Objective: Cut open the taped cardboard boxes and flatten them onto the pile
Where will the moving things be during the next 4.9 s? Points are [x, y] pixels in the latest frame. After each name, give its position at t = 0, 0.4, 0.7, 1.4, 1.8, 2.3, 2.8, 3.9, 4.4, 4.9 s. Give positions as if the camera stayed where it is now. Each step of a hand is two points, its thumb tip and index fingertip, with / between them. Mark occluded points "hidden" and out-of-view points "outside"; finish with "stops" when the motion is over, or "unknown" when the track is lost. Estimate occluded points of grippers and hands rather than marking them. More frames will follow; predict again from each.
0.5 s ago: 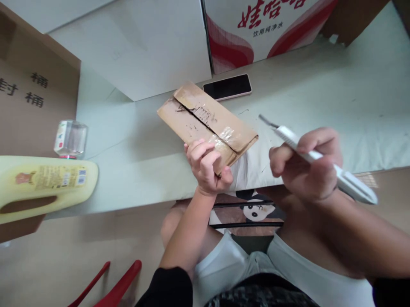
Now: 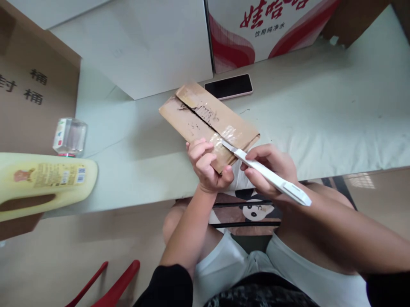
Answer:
small brown cardboard box: [208, 125] [208, 125] [209, 125] [208, 126] [213, 124] [214, 123] [186, 115] [213, 117] [223, 124] [199, 142]
white utility knife: [268, 174] [279, 165] [265, 173] [259, 172] [283, 171] [293, 166] [257, 140] hidden hidden hidden
left hand: [228, 168]/[218, 159] [230, 168]/[222, 157] [231, 167]/[222, 156] [231, 167]/[220, 156] [230, 170]/[222, 154] [232, 166]/[209, 147] [167, 143]/[149, 140] [169, 139]/[178, 141] [177, 142]/[179, 141] [163, 146]/[173, 142]
right hand: [241, 173]/[246, 164] [260, 156]/[249, 154] [237, 167]/[237, 159] [238, 160]/[233, 159] [253, 161]/[250, 161] [277, 171]/[268, 149] [258, 147]/[253, 126] [233, 156]/[237, 133] [274, 121]/[269, 136] [269, 128]/[261, 142]

